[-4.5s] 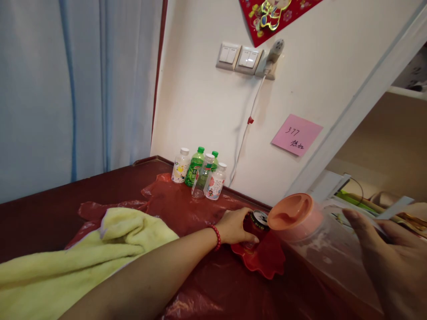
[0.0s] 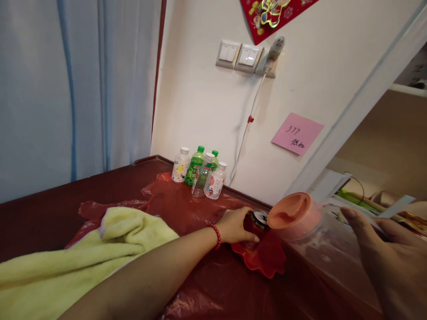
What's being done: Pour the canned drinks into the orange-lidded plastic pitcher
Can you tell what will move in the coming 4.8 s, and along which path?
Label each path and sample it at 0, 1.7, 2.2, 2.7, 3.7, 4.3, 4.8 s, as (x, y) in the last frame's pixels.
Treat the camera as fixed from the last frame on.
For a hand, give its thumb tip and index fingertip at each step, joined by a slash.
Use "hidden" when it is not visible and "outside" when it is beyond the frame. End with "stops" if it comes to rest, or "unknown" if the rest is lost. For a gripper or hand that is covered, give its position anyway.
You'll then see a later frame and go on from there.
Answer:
clear plastic pitcher with orange lid: (324, 248) (324, 250) (337, 235) (350, 228) (337, 240) (329, 248) (324, 249)
left hand: (260, 245)/(255, 214) (259, 244)/(255, 214) (257, 237)/(255, 210) (256, 233)/(255, 209) (256, 238)/(255, 211) (258, 241)/(255, 212) (259, 243)/(256, 214)
right hand: (349, 214)/(361, 231) (350, 210)/(354, 226) (419, 212)/(406, 236) outside unknown

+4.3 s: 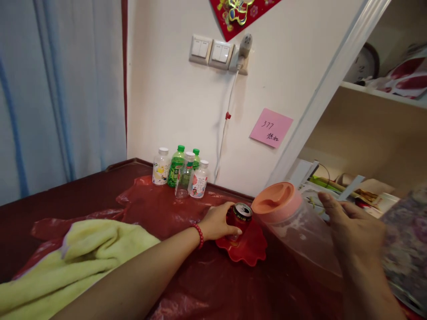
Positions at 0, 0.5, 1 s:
right hand: (320, 194)/(324, 206) (314, 194)/(322, 209) (310, 195)/(319, 210)

